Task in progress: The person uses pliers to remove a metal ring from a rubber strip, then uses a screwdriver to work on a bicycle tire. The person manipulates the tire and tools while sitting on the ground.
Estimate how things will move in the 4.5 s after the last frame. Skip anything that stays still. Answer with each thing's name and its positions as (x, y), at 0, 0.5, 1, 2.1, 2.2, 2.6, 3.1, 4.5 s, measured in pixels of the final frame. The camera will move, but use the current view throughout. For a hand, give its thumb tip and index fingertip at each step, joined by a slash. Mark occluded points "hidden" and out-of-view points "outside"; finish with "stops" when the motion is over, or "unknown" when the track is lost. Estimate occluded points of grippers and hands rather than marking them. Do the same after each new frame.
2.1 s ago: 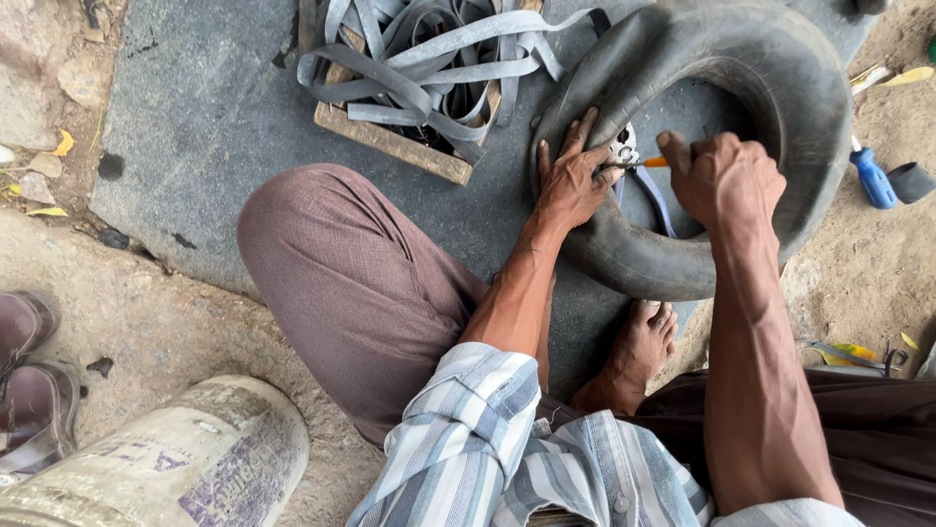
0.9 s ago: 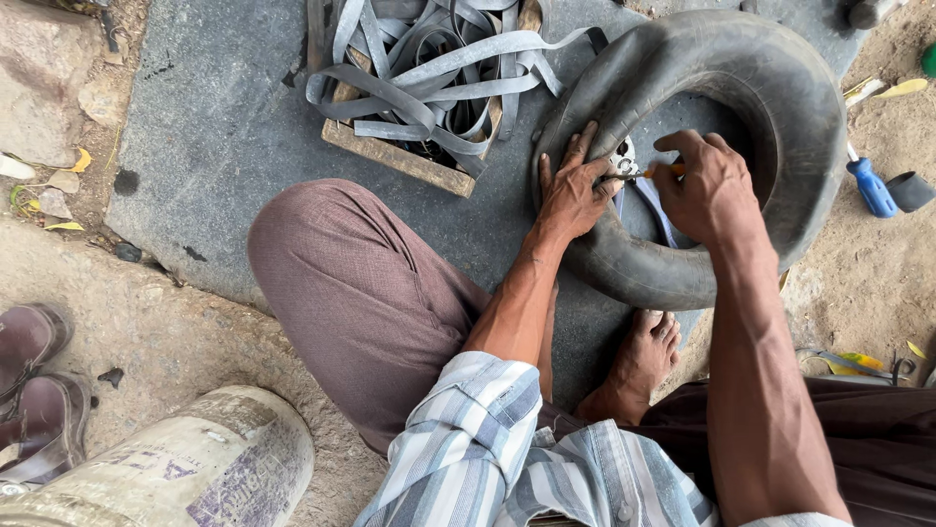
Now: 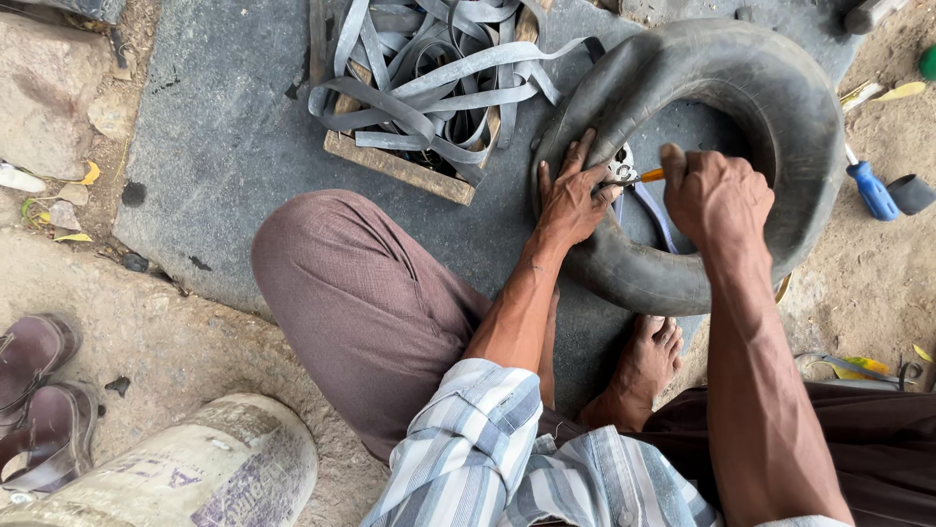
orange-handled screwdriver: (652, 176) (651, 183) (699, 159) (652, 174) (651, 175) (652, 175) (652, 177) (640, 193)
right hand: (669, 160)/(685, 172) (671, 149)/(677, 156) (705, 164)/(710, 151) (663, 168)/(673, 174) (662, 164)/(672, 173) (666, 159)/(678, 176) (663, 158)/(676, 180) (644, 174)/(667, 173)

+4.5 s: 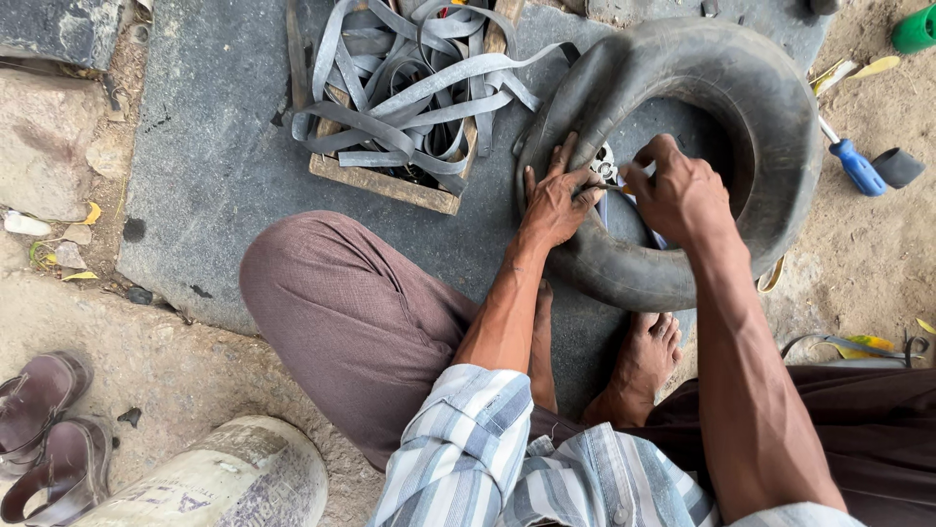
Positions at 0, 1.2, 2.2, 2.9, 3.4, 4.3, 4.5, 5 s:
right hand: (628, 169)/(650, 167) (654, 181)/(651, 173) (639, 187)/(647, 184) (637, 183)/(653, 196) (635, 185)/(645, 175) (626, 179)/(645, 181) (626, 176)/(651, 186) (632, 191)/(641, 176)

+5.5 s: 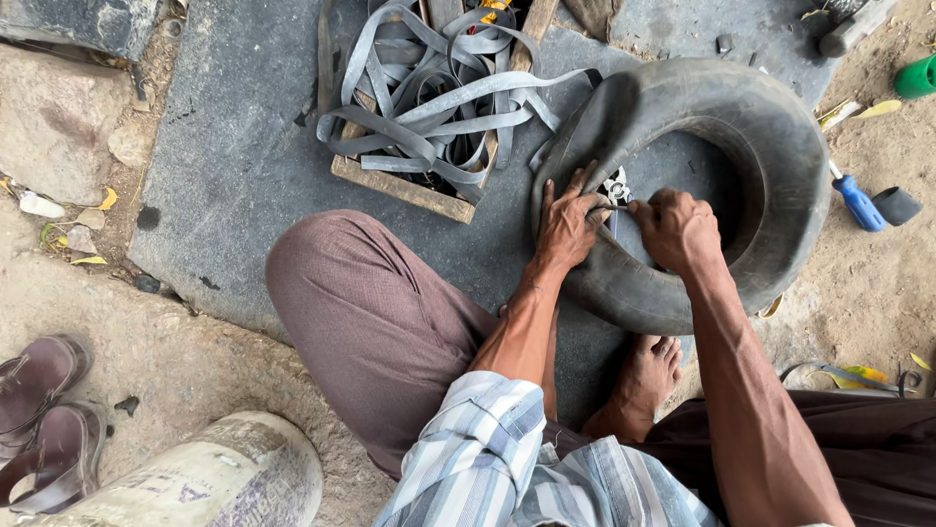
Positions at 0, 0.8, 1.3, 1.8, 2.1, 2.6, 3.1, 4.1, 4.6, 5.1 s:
orange-handled screwdriver: (626, 208) (639, 203) (630, 205) (633, 204) (628, 207) (699, 180) (650, 190) (635, 200) (629, 201) (629, 205)
right hand: (632, 205)/(650, 213) (640, 207)/(646, 199) (634, 195)/(659, 208) (640, 189)/(657, 207) (638, 192)/(665, 222) (716, 164)/(719, 176) (669, 197)/(666, 181) (662, 206)/(644, 191) (660, 206)/(639, 193) (638, 218)/(621, 197)

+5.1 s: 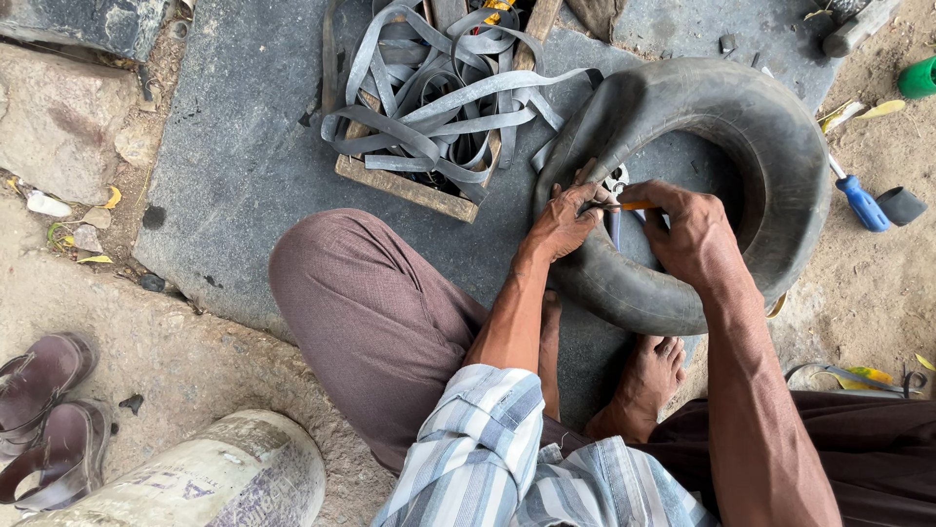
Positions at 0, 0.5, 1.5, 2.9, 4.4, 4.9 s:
right hand: (641, 217)/(624, 197) (644, 215)/(642, 206) (626, 203)/(655, 218) (659, 187)/(661, 190) (649, 212)/(640, 193) (646, 213)/(636, 195)

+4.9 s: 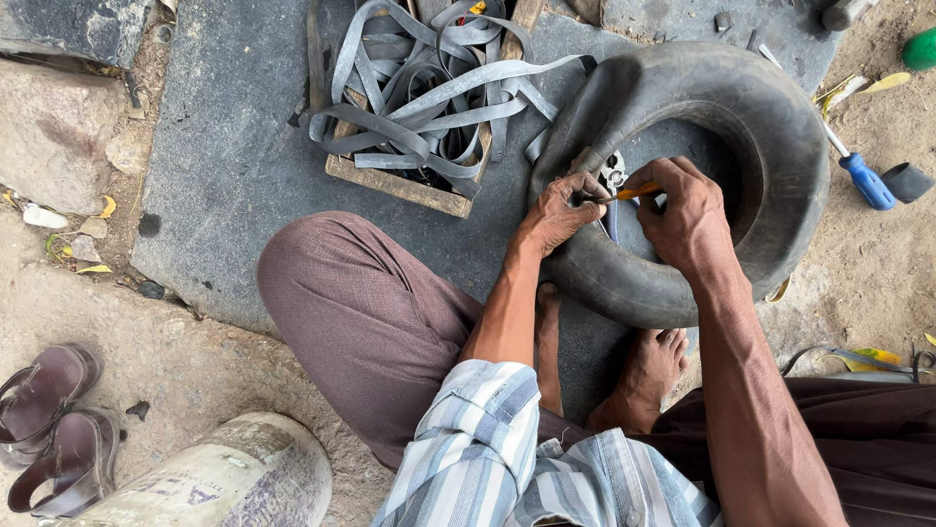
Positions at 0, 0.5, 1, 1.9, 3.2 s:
orange-handled screwdriver: (630, 193) (630, 196) (617, 198) (612, 201) (671, 190)
black rubber inner tube: (679, 183) (680, 184) (682, 183) (685, 183) (663, 198)
left hand: (607, 213)/(605, 204) (608, 210)/(610, 200) (612, 209)/(612, 199) (614, 208)/(605, 194) (588, 186)/(593, 143)
right hand: (644, 201)/(633, 184) (643, 208)/(636, 189) (640, 203)/(627, 198) (626, 199)/(630, 193) (696, 169)/(718, 144)

